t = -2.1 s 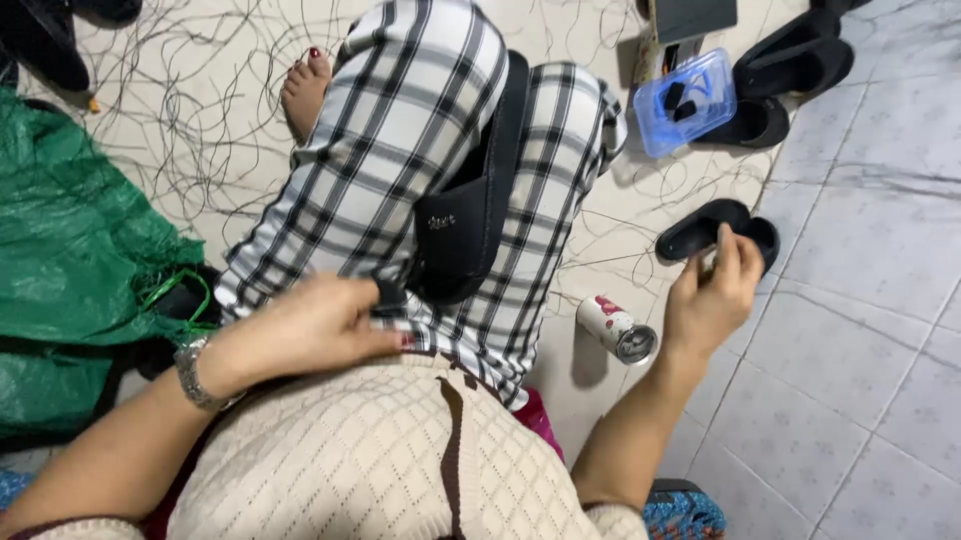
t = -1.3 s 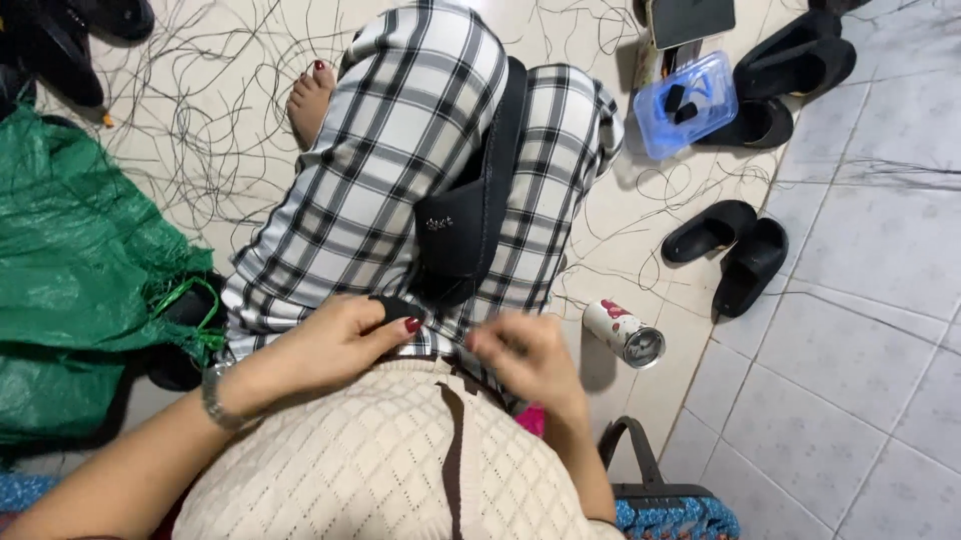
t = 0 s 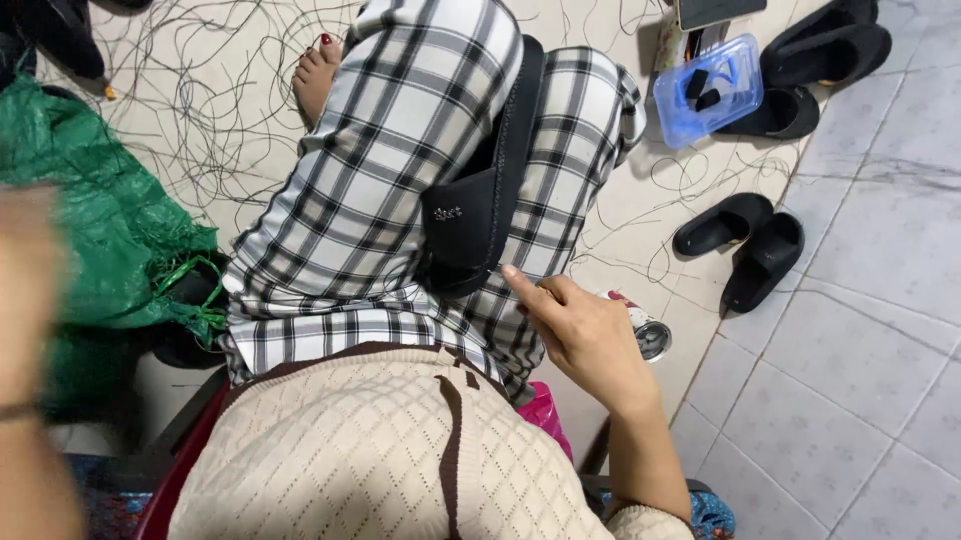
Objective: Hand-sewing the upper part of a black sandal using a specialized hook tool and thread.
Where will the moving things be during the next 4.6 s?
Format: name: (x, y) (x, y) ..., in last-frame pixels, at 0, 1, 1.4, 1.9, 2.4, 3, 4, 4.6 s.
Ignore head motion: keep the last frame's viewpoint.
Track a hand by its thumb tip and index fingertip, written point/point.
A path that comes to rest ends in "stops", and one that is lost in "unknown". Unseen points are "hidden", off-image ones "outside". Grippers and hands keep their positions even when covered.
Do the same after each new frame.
sewing hook awl with brass-tipped handle: (538, 288) (525, 284) (523, 282) (519, 279) (516, 276) hidden (559, 316) (563, 290)
left hand: (43, 229)/(47, 214) (450, 284)/(448, 297) (450, 285)/(449, 293) (442, 306)/(426, 304) (431, 314)/(458, 301) (459, 293)/(440, 276) (475, 270)/(463, 263) (483, 272)/(466, 261)
right hand: (539, 307)/(510, 275) (530, 305)/(494, 270) (519, 295)/(490, 275) (504, 278)/(485, 257) (490, 315)/(501, 284) (516, 311)/(489, 276) (505, 310)/(508, 311) (532, 269)/(533, 257)

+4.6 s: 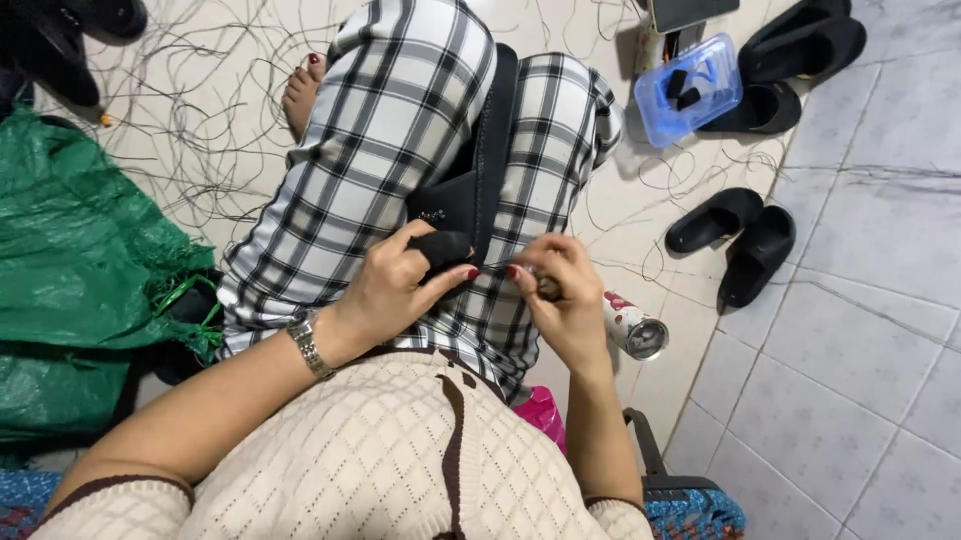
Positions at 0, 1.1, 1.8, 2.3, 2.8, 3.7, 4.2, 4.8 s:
sewing hook awl with brass-tipped handle: (547, 285) (522, 324) (545, 292) (564, 267) (570, 234) (544, 262) (529, 276) (526, 264)
black sewing thread: (493, 268) (470, 308) (470, 303) (469, 298) hidden hidden (447, 272) hidden
left hand: (467, 271)/(451, 262) (456, 298)/(443, 295) unknown
right hand: (515, 266)/(516, 255) (514, 338)/(490, 318) (926, 388)/(944, 379) (516, 280)/(511, 279) (539, 215)/(533, 226) (586, 266)/(599, 247) (529, 293)/(490, 258) (528, 284)/(493, 253)

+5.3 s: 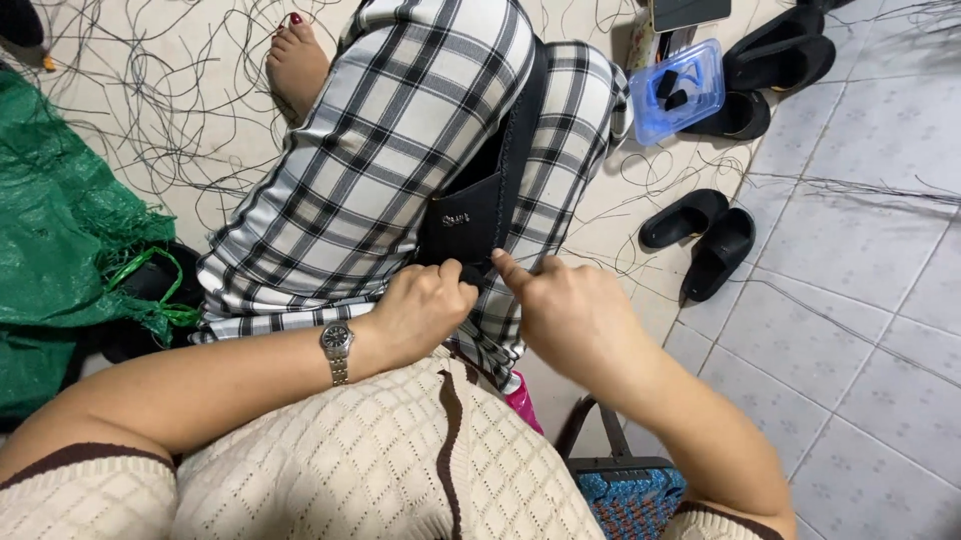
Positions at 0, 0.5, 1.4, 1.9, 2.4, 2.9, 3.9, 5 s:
sewing hook awl with brass-tipped handle: (527, 264) (517, 265) (551, 309) (572, 336) (735, 384) (837, 414) (540, 275) (544, 283)
black sewing thread: hidden hidden hidden (421, 276) (421, 274) (285, 238) hidden hidden
left hand: (451, 288)/(448, 302) (450, 283)/(444, 298) (445, 286)/(445, 275) (388, 291)/(392, 263) (383, 285)/(380, 252) (155, 210)/(129, 210) (365, 341)/(328, 360) (475, 296)/(437, 303)
right hand: (537, 295)/(500, 263) (517, 281)/(504, 266) (511, 261)/(510, 257) (605, 338)/(568, 323) (530, 333)/(522, 321) (909, 416)/(902, 416) (509, 269)/(512, 272) (546, 304)/(509, 265)

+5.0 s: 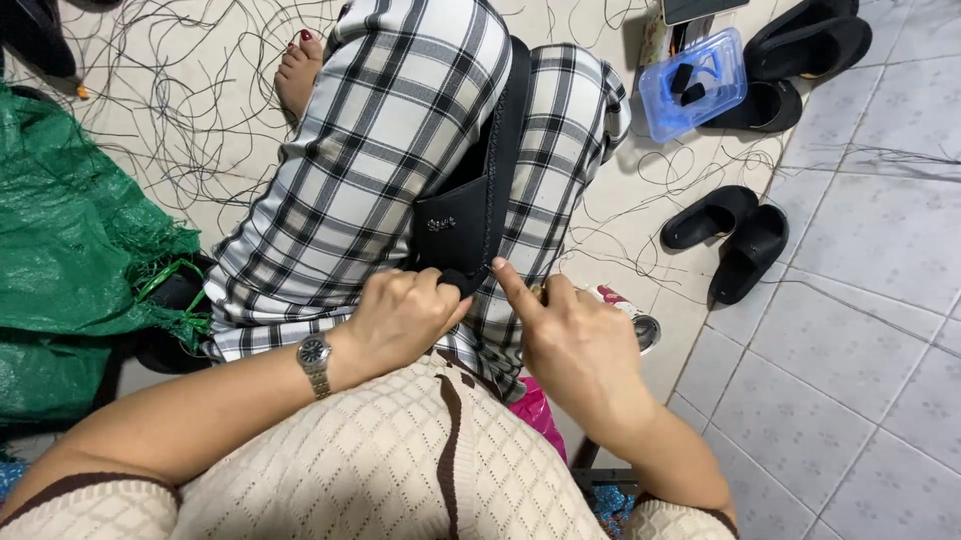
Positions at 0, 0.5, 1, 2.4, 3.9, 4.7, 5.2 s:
sewing hook awl with brass-tipped handle: (536, 289) (512, 278) hidden (516, 263) hidden hidden hidden
black sewing thread: hidden hidden (413, 279) hidden hidden hidden (447, 304)
left hand: (472, 303)/(434, 310) (465, 297)/(433, 303) (398, 322)/(381, 318) (456, 301)/(454, 291) (439, 301)/(431, 305) (444, 291)/(431, 293) (435, 319)/(446, 300)
right hand: (538, 311)/(500, 271) (513, 296)/(484, 267) (498, 297)/(483, 272) (520, 273)/(517, 274) (513, 284)/(510, 285) (508, 272)/(503, 271) (458, 311)/(450, 278)

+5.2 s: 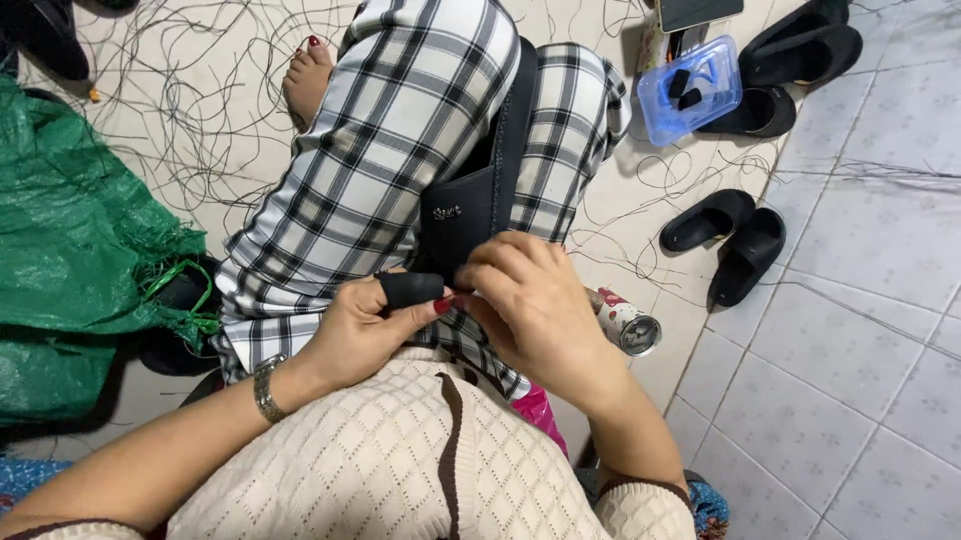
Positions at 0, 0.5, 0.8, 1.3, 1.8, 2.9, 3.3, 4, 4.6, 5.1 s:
black slide sandal with white logo: (480, 183) (480, 183) (480, 183) (480, 183) (480, 183) (480, 183) (493, 197) (490, 195) (499, 203) (502, 249)
sewing hook awl with brass-tipped handle: hidden hidden hidden hidden hidden hidden (548, 299) hidden hidden (614, 339)
black sewing thread: (456, 293) hidden hidden hidden (464, 293) (436, 275) hidden hidden hidden hidden
left hand: (444, 307)/(456, 289) (445, 285)/(428, 291) (443, 296)/(446, 286) (453, 277)/(432, 284) (442, 305)/(448, 286) (427, 298)/(413, 273) (481, 308)/(473, 195) (476, 309)/(478, 200) (484, 276)/(493, 218) (506, 340)/(523, 276)
right hand: (468, 298)/(460, 266) (518, 268)/(511, 265) (515, 271)/(504, 264) (495, 279)/(490, 270) (492, 295)/(486, 270) (514, 289)/(516, 279) (548, 314)/(518, 281) (547, 310)/(517, 271) (542, 336)/(547, 298) (558, 332)/(597, 279)

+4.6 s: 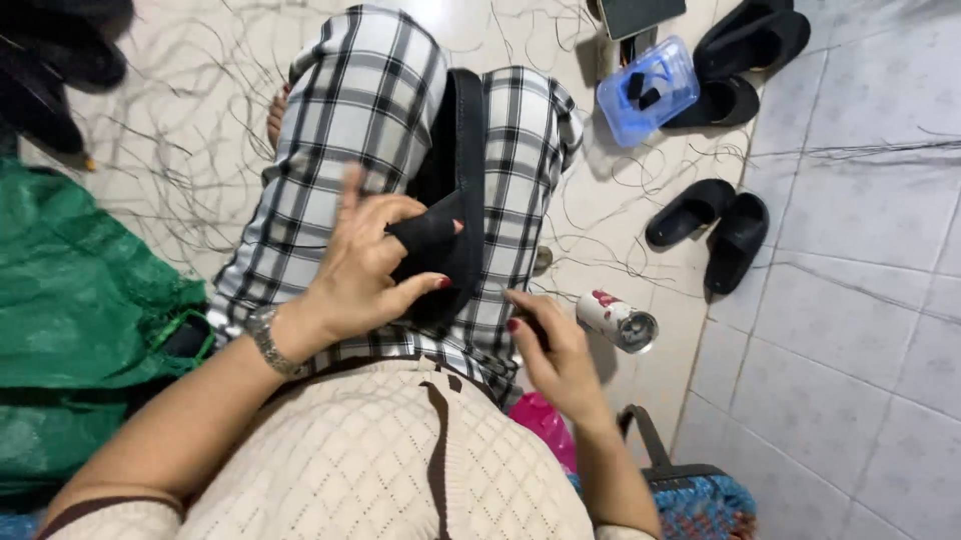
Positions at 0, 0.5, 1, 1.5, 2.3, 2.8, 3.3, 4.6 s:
black slide sandal with white logo: (451, 210) (448, 248) (394, 263) (395, 260) (445, 197) (431, 211) (439, 202) (423, 215)
sewing hook awl with brass-tipped handle: hidden (571, 320) (567, 278) (502, 309) (480, 189) (520, 292) (503, 312) hidden
left hand: (448, 280)/(447, 224) (457, 329)/(466, 268) (382, 296)/(394, 266) (419, 276)/(442, 247) (92, 182)/(95, 147) (186, 193)/(135, 118) (434, 258)/(425, 228) (322, 235)/(280, 241)
right hand: (512, 330)/(513, 293) (519, 321)/(546, 265) (529, 262)/(541, 239) (460, 306)/(477, 269) (466, 186)/(500, 120) (511, 313)/(493, 272) (494, 326)/(469, 289) (436, 207)/(443, 113)

